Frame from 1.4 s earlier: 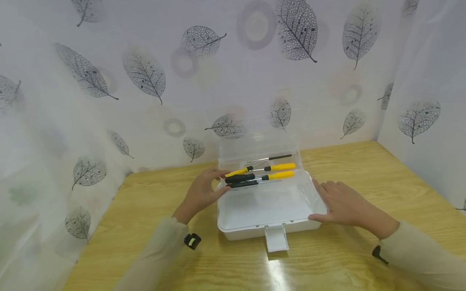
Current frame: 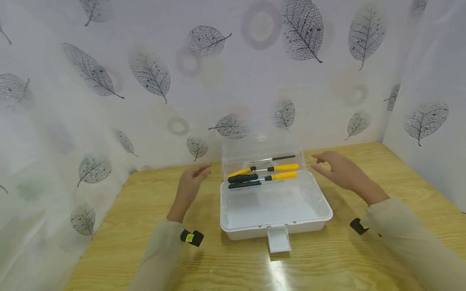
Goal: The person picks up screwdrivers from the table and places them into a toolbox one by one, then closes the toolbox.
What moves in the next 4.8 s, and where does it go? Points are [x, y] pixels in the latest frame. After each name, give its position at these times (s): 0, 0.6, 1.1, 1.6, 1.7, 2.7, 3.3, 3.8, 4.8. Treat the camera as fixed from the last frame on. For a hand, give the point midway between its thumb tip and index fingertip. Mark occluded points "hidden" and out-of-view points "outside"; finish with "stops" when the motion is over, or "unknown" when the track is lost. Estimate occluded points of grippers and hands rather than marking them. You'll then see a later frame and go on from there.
left hand: [210, 168] [211, 165] [216, 166] [220, 163] stops
right hand: [313, 162] [310, 153] [306, 154] [300, 155] [299, 155] [298, 151] [299, 154] [298, 153] [299, 148]

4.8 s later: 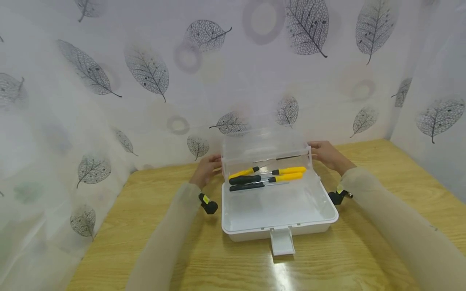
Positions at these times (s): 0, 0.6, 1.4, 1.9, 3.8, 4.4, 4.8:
left hand: [222, 159] [220, 154] [219, 154] [216, 154] [219, 175] [222, 187] [223, 194]
right hand: [303, 147] [306, 141] [310, 141] [313, 142] unknown

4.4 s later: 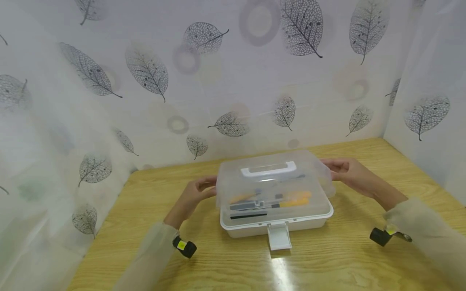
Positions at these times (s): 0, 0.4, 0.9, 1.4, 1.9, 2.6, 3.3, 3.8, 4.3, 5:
right hand: [322, 170] [323, 179] [321, 180] [321, 179] [328, 174] [295, 242] [287, 231] [286, 231] [281, 231] [278, 226]

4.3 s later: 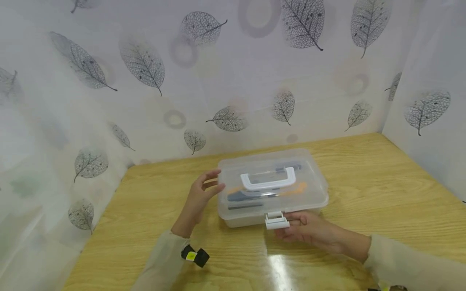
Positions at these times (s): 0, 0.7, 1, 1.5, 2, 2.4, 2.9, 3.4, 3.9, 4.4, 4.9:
right hand: [280, 227] [277, 222] [277, 218] [276, 214] [275, 212] [276, 215] [274, 216] [282, 234] [281, 209] [277, 208] [277, 208]

